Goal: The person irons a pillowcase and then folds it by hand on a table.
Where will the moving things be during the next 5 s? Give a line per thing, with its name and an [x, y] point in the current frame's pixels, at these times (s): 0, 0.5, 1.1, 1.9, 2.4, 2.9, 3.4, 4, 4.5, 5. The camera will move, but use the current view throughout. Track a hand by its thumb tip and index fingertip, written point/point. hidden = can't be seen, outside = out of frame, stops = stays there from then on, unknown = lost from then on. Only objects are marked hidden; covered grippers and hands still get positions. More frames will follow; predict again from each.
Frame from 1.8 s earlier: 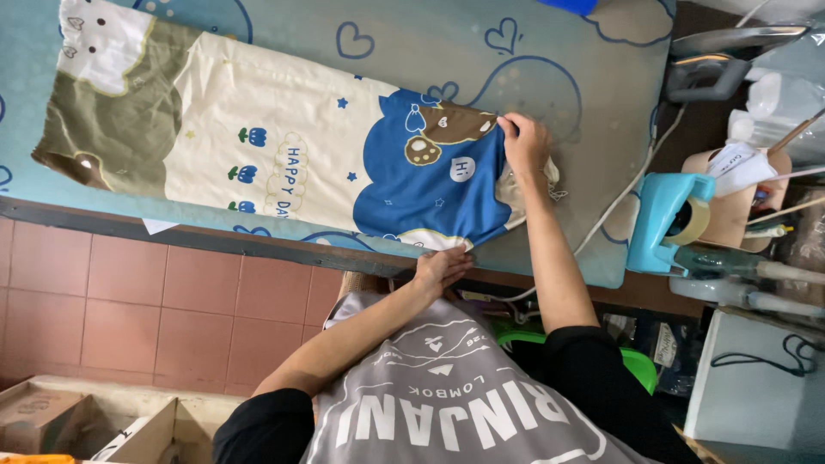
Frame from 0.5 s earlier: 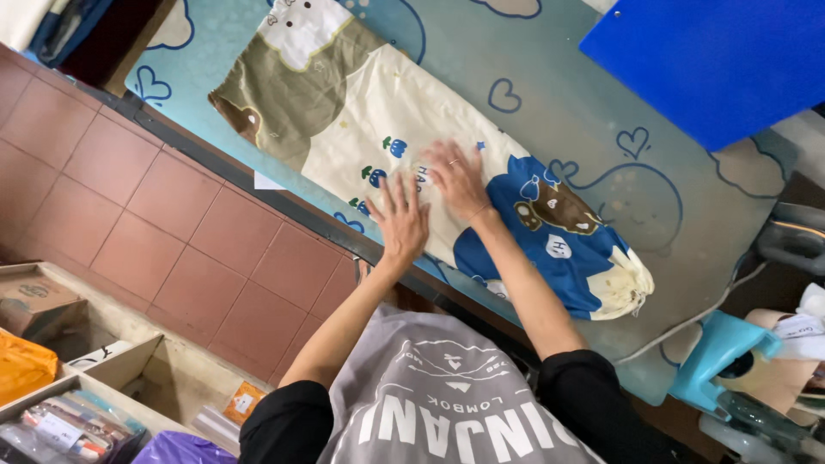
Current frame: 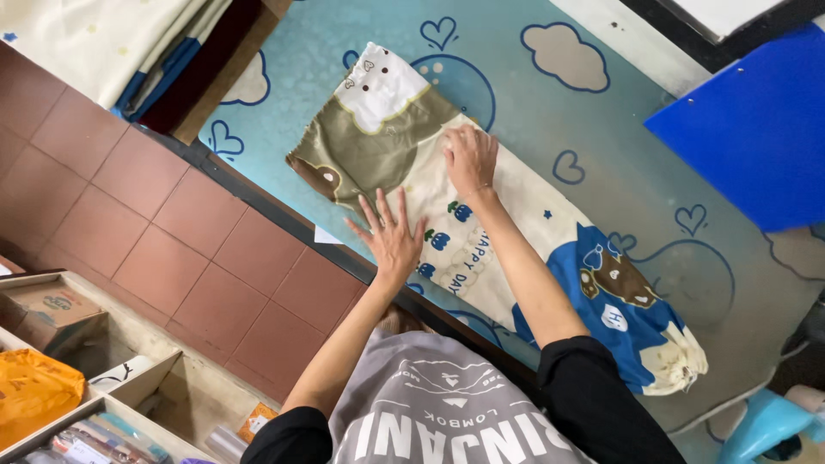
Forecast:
patterned pillowcase: [483, 229] [464, 204] [451, 207] [460, 210] [462, 223] [468, 226] [476, 224] [474, 222] [493, 224] [496, 225]
left hand: [425, 217]/[401, 186] [301, 156]/[295, 159] [279, 154]/[276, 164] [434, 265]/[432, 268] [493, 306]/[487, 315] [530, 325]/[514, 331] [565, 347]/[550, 347] [578, 365]/[561, 364] [608, 366]/[582, 374] [611, 377]/[615, 432]
right hand: [445, 151]/[446, 132] [381, 45]/[388, 49] [392, 53]/[402, 55] [491, 160]/[516, 164] [529, 196]/[551, 197] [578, 217]/[588, 210] [610, 246]/[618, 231] [626, 273]/[652, 266] [663, 296]/[681, 306] [667, 312]/[682, 307]

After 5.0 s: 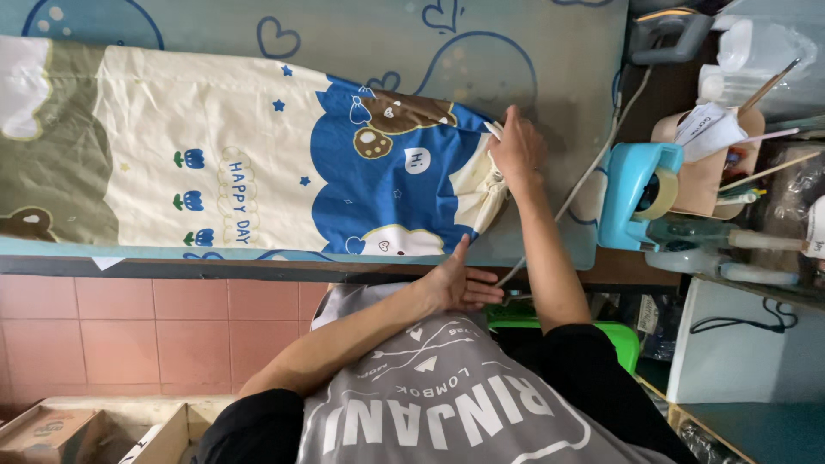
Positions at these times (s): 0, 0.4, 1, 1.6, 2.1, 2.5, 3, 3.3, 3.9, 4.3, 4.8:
pale blue spray bottle: [693, 263] [693, 263] [693, 263] [693, 263] [693, 263] [693, 263] [702, 265] [699, 271] [433, 289] [326, 273] [136, 227]
left hand: [464, 233]/[498, 279] [364, 199]/[360, 173] [460, 175]/[465, 138] [482, 179]/[490, 139] [461, 231]/[459, 195] [461, 220]/[470, 180] [514, 223]/[533, 206] [559, 251]/[577, 216] [334, 210]/[310, 177] [251, 218]/[214, 189] [119, 199]/[68, 188]
right hand: [494, 136]/[506, 121] [359, 191]/[355, 164] [492, 152]/[524, 129] [497, 198]/[524, 175] [443, 158]/[459, 128] [519, 182]/[532, 166] [704, 254]/[748, 288] [718, 264]/[769, 289] [422, 233]/[422, 239] [295, 213]/[305, 221] [37, 189]/[86, 187]

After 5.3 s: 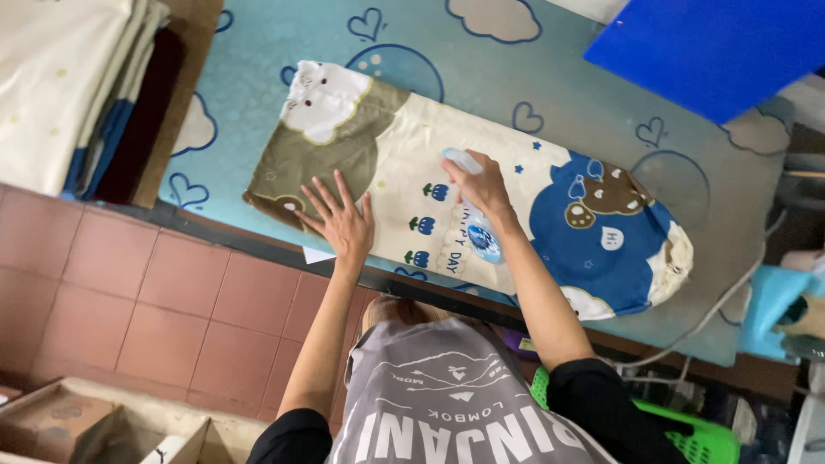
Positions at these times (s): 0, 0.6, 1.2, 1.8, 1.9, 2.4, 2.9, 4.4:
pale blue spray bottle: [480, 226] [612, 294] [744, 138] [760, 137] stops
left hand: [367, 194]/[337, 170] [558, 251]/[560, 216] [596, 250]/[590, 213] [509, 280]/[502, 261] [505, 281]/[494, 260] [485, 263]/[455, 270] [497, 254]/[485, 271] [653, 259]/[660, 226]
right hand: [438, 164]/[449, 181] [630, 226]/[623, 235] [790, 110]/outside [506, 226]/[502, 218] [505, 230]/[497, 212] [506, 237]/[490, 217] [501, 244]/[484, 222] [735, 228]/[738, 218]

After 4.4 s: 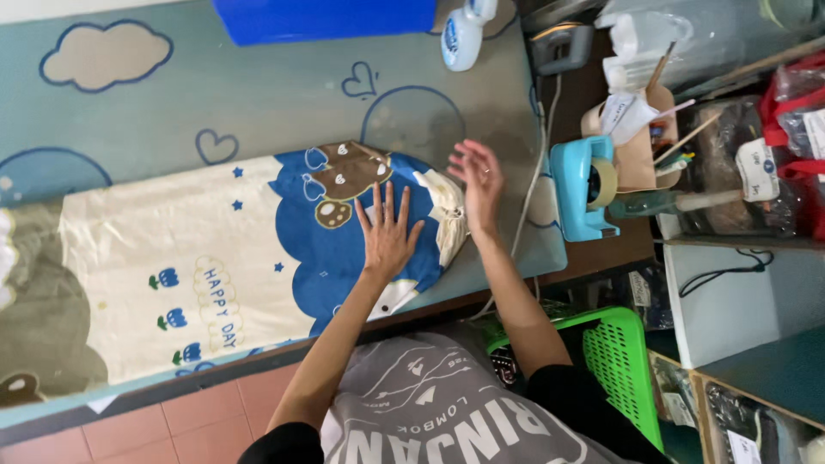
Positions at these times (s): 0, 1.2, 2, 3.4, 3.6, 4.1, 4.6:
grey clothes iron: [561, 44] [369, 228] [319, 265] [283, 197] [252, 213] [243, 230] [289, 205]
left hand: [425, 220]/[409, 186] [298, 248]/[275, 225] [269, 265]/[255, 236] [181, 303]/[140, 289] [165, 308]/[126, 296] [157, 312]/[115, 295] [205, 312]/[181, 280]
right hand: [466, 155]/[468, 141] [344, 220]/[376, 208] [297, 254]/[333, 245] [252, 187]/[282, 183] [217, 210]/[248, 203] [215, 220]/[241, 214] [260, 186]/[293, 188]

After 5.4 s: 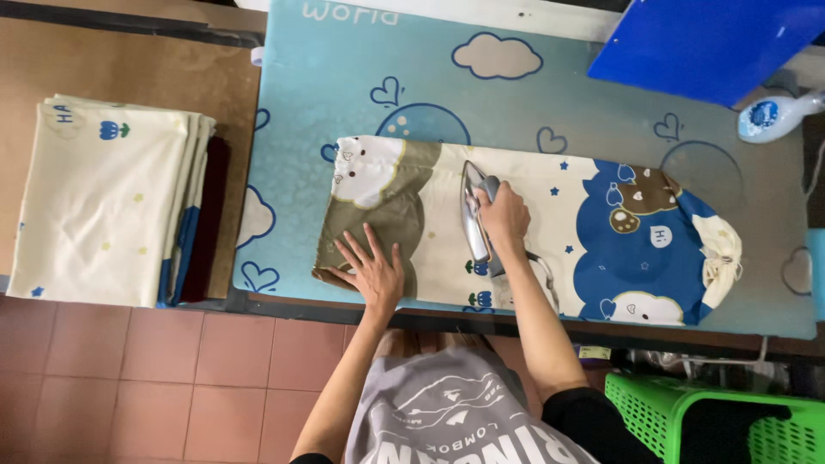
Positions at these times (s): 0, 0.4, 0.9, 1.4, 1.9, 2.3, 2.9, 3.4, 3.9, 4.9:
grey clothes iron: [481, 211] [393, 192] [565, 203] [376, 195] [386, 261] [394, 226] [393, 220] [409, 175] [527, 195] [387, 279]
left hand: [396, 246]/[365, 225] [391, 219]/[369, 194] [397, 174]/[378, 146] [339, 212]/[329, 213] [311, 240]/[309, 243] [317, 227]/[318, 227] [351, 160]/[338, 151] [374, 190]/[378, 179] [372, 212]/[361, 188] [303, 205]/[311, 186]
right hand: [475, 192]/[497, 196] [374, 174]/[394, 170] [569, 174]/[590, 187] [355, 187]/[375, 181] [361, 271]/[375, 256] [375, 221]/[397, 217] [373, 220]/[395, 213] [392, 157]/[413, 161] [515, 171]/[536, 180] [361, 293]/[370, 277]

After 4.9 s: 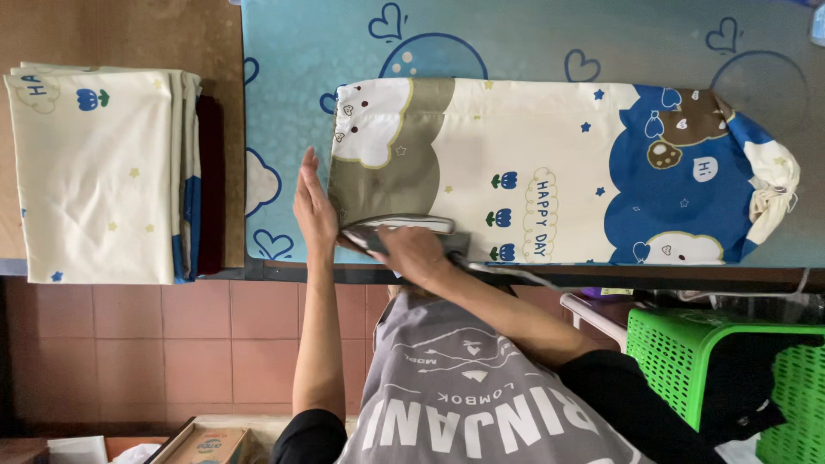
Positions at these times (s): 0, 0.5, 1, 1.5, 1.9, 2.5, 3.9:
grey clothes iron: [402, 238] [425, 186] [500, 124] [546, 178] [693, 211] [727, 225] [697, 217]
left hand: [304, 168]/[311, 146] [380, 188]/[356, 162] [439, 166]/[416, 134] [460, 149]/[446, 115] [486, 184]/[477, 147] [518, 217]/[516, 178] [545, 207]/[529, 176]
right hand: [376, 255]/[384, 238] [401, 185]/[420, 179] [488, 104]/[506, 111] [537, 161]/[551, 172] [694, 183]/[711, 202] [748, 196]/[758, 213] [702, 195]/[718, 206]

